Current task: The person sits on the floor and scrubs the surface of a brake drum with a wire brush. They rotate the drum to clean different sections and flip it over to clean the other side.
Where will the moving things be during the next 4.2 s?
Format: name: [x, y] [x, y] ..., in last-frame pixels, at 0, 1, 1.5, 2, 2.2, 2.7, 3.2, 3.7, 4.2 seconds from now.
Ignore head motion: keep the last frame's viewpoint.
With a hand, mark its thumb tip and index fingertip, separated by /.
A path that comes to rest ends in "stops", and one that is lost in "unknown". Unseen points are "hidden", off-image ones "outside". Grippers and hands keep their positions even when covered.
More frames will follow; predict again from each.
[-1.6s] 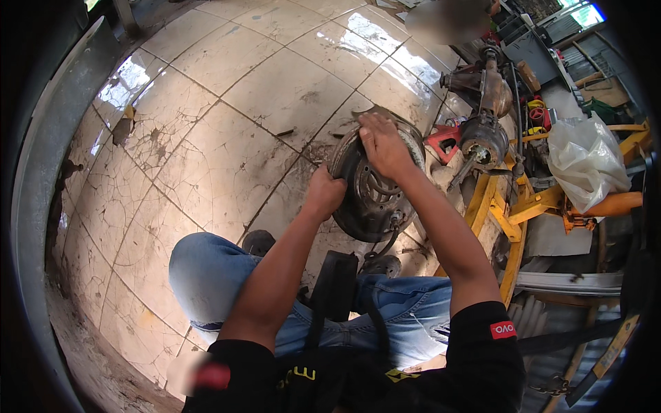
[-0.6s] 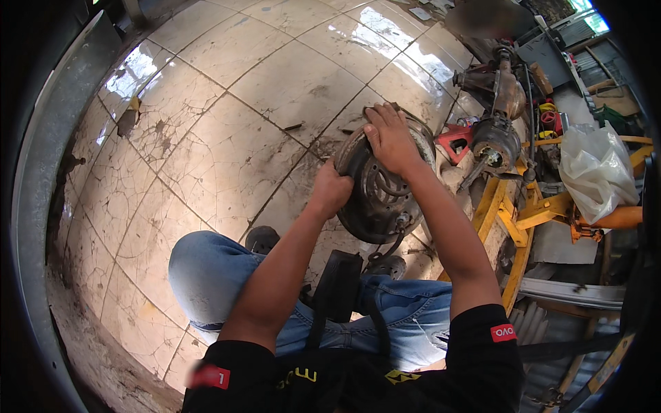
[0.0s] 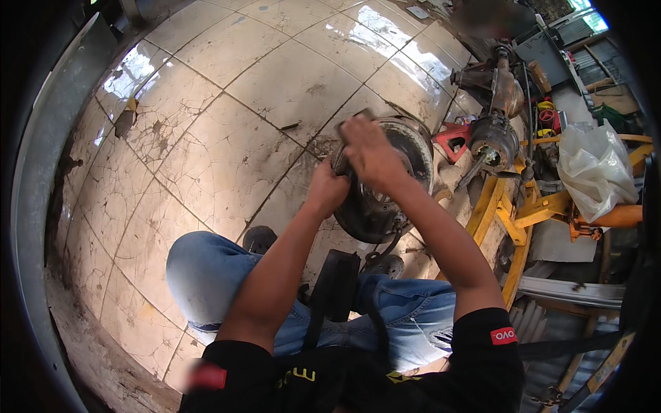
brown piece of sandpaper: [353, 123] [392, 106] [389, 105] [376, 109] [344, 125] [423, 109] [426, 137] [431, 148] [432, 191]
right hand: [359, 135]/[360, 113] [370, 130]/[370, 110] [374, 128]/[373, 107] [361, 142]/[362, 116] [363, 138]/[367, 114] [403, 116]/[406, 109] [429, 128]/[425, 135] [443, 153]/[432, 159] [440, 185]/[424, 188]

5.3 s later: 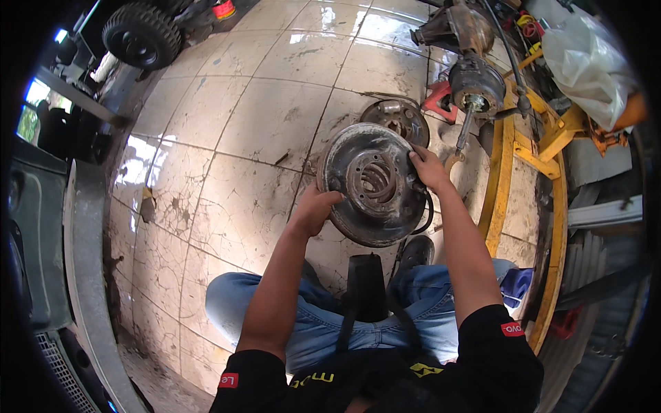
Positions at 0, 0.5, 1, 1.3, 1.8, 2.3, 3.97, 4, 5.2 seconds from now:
brown piece of sandpaper: [415, 152] [337, 131] [325, 141] [331, 131] [343, 130] [328, 141] [324, 159] [328, 157] [337, 140]
left hand: [337, 193]/[338, 179] [344, 194]/[349, 177] [345, 192]/[351, 181] [345, 186]/[350, 174] [346, 186]/[351, 175] [344, 187]/[350, 175] [342, 186]/[343, 170] stops
right hand: [412, 150]/[411, 144] [337, 137]/[334, 132] [335, 142]/[331, 143] [334, 138]/[330, 141] [342, 136]/[338, 134] [338, 136]/[338, 138] [364, 155]/[321, 147] [365, 156]/[323, 147] [366, 155]/[338, 135]

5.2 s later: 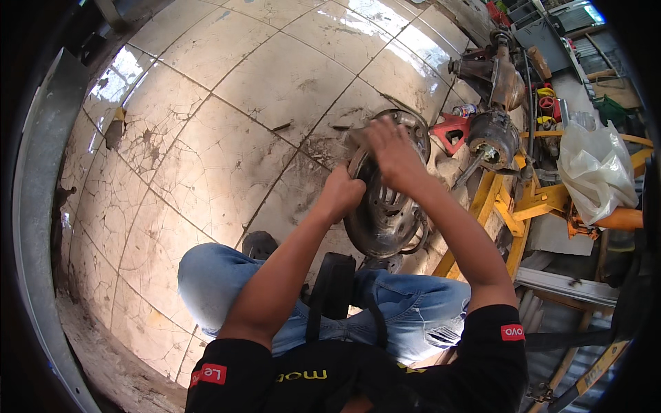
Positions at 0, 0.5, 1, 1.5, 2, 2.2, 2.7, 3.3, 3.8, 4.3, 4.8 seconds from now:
round metal brake backing plate: [386, 195] [387, 193] [380, 194] [379, 192] [378, 192] [381, 192] [379, 193] [374, 193] [376, 181] [375, 166] [367, 152]
brown piece of sandpaper: [362, 135] [387, 130] [346, 146] [360, 129] [362, 122] [394, 130] [446, 183] [418, 211] [432, 202] [441, 151] [429, 121]
left hand: [357, 181]/[356, 164] [356, 182]/[358, 166] [352, 181]/[356, 165] [348, 183]/[353, 166] [346, 184]/[351, 168] [345, 184]/[351, 169] [354, 218]/[348, 203] [363, 211]/[350, 192] [344, 157]/[340, 146] [333, 158]/[324, 151] [318, 154]/[312, 151]
right hand: [384, 161]/[366, 131] [390, 159]/[375, 125] [376, 164]/[356, 132] [382, 150]/[373, 123] [372, 151]/[373, 122] [394, 141]/[394, 133] [453, 182]/[452, 179] [434, 208]/[418, 212] [439, 199]/[430, 196] [442, 156]/[437, 156] [429, 121]/[424, 126]

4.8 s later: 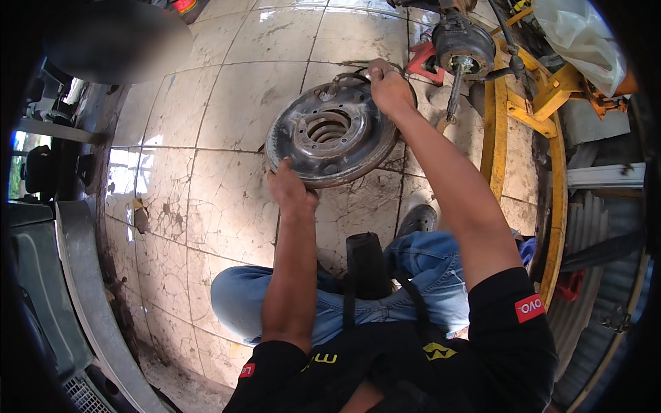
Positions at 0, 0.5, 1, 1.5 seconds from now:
round metal brake backing plate: [332, 132] [316, 119] [371, 121] [311, 151]
brown piece of sandpaper: [378, 68] [358, 44] [437, 87] [390, 107]
left hand: [286, 158]/[286, 157] [275, 159]/[273, 155] [325, 143]/[319, 133] [250, 160]/[267, 153]
right hand: [375, 70]/[379, 75] [356, 50]/[364, 62] [435, 86]/[438, 84] [406, 108]/[403, 112]

